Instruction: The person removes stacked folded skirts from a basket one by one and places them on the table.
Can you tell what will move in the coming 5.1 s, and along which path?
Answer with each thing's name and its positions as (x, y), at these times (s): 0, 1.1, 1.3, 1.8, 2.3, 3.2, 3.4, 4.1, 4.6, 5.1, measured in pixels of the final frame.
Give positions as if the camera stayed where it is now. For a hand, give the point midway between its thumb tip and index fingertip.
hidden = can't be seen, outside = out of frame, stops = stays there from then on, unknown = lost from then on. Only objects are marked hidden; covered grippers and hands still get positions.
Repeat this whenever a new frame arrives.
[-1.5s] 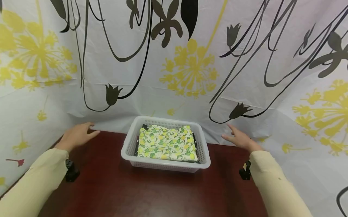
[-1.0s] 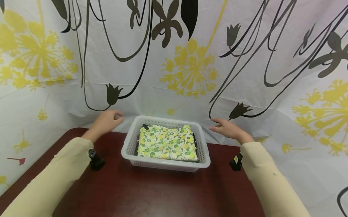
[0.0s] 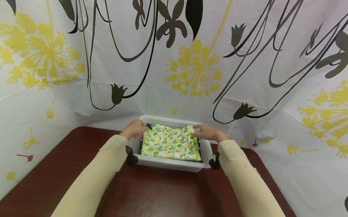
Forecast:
lemon print skirt: (170, 143) (171, 143) (171, 143) (171, 143) (171, 143) (173, 142) (174, 140) (175, 137) (174, 141) (174, 153)
left hand: (149, 130) (153, 141) (153, 141) (153, 140) (154, 142) (156, 137) (155, 135) (155, 132) (152, 136) (149, 149)
right hand: (195, 131) (195, 143) (196, 143) (196, 143) (195, 142) (199, 140) (199, 138) (203, 135) (205, 141) (207, 153)

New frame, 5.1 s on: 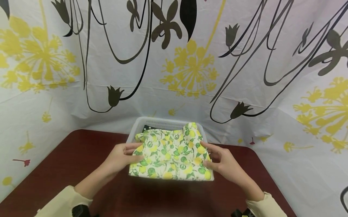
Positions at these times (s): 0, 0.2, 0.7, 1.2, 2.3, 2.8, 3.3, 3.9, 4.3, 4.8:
lemon print skirt: (171, 154) (171, 161) (172, 177) (172, 189) (168, 199) (167, 198) (166, 196) stops
left hand: (147, 150) (146, 157) (145, 176) (145, 188) (143, 200) (144, 197) (145, 192) (140, 196) (136, 195) (130, 184)
right hand: (204, 153) (205, 159) (208, 174) (211, 191) (203, 202) (200, 201) (197, 198) (198, 199) (201, 195) (215, 178)

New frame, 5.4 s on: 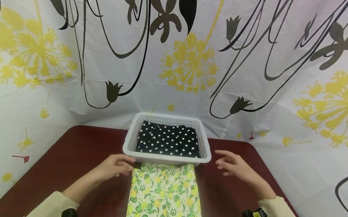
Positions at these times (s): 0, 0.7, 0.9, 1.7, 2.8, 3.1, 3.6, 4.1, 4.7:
left hand: (136, 165) (140, 136) (141, 133) (147, 126) (152, 134) (150, 135) (151, 136) (151, 137) (149, 135)
right hand: (220, 157) (212, 140) (211, 136) (199, 132) (194, 137) stops

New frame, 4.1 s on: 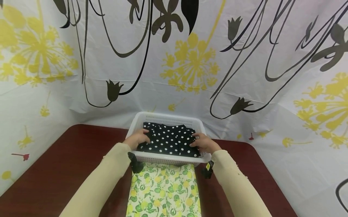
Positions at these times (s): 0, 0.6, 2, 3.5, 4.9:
black polka dot skirt: (169, 140) (168, 138) (170, 126) (123, 131) (78, 141)
left hand: (151, 137) (150, 134) (149, 121) (99, 125) (51, 139)
right hand: (195, 140) (195, 138) (201, 126) (158, 130) (115, 140)

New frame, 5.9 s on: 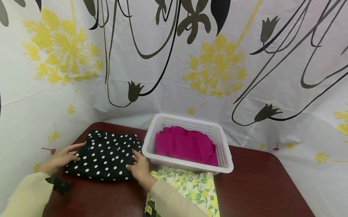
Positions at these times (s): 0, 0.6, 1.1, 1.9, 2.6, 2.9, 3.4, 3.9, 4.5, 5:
right hand: (134, 158) (136, 163) (136, 165) (157, 169) (184, 161) (198, 156) (215, 148) (216, 139) (212, 142) (207, 146)

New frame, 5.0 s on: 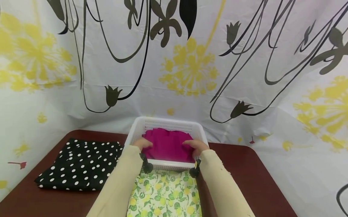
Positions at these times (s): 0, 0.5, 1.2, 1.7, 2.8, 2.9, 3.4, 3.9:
magenta skirt: (167, 145) (168, 145) (169, 145) (168, 144) (172, 135) (173, 135) (180, 131) (192, 133)
left hand: (153, 146) (155, 145) (157, 144) (155, 142) (156, 128) (157, 127) (164, 124) (173, 125)
right hand: (188, 144) (187, 148) (188, 148) (187, 149) (195, 136) (197, 134) (204, 131) (215, 132)

